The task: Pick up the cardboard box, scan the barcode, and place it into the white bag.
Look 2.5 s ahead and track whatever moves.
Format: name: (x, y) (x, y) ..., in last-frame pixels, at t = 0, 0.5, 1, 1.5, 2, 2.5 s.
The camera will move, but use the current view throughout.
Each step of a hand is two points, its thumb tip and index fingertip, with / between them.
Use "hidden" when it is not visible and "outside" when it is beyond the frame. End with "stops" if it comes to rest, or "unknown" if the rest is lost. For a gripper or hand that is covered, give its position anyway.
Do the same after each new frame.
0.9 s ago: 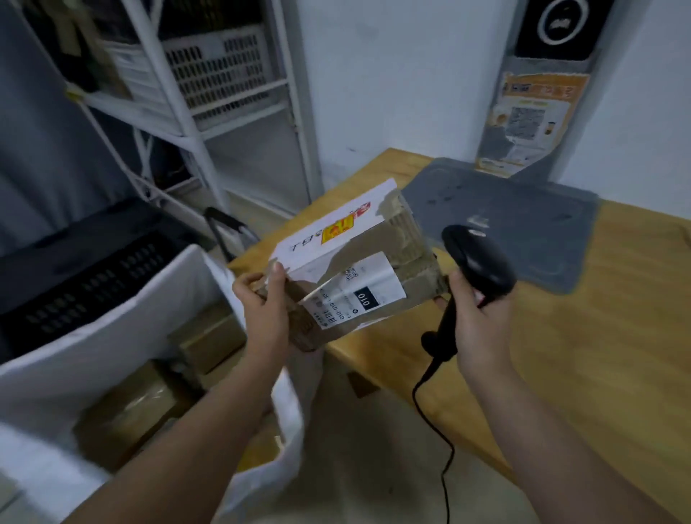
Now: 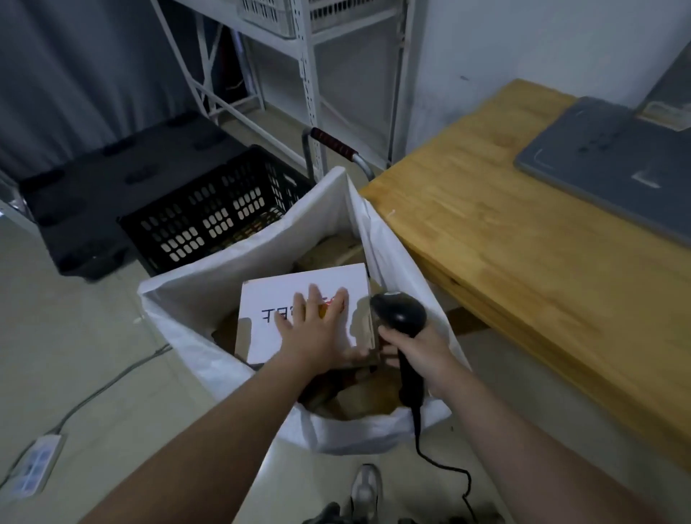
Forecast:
white-topped cardboard box: (306, 316) (288, 332) (271, 358) (271, 358) hidden hidden
black corded barcode scanner: (404, 335) (456, 351) (456, 307) (596, 322) outside outside
left hand: (370, 351)/(346, 286) (369, 325)/(363, 289) (375, 314)/(364, 299) (497, 278)/(483, 268) outside outside
right hand: (380, 330)/(384, 325) (450, 370)/(455, 360) (443, 330)/(449, 312) (567, 324)/(586, 301) outside outside

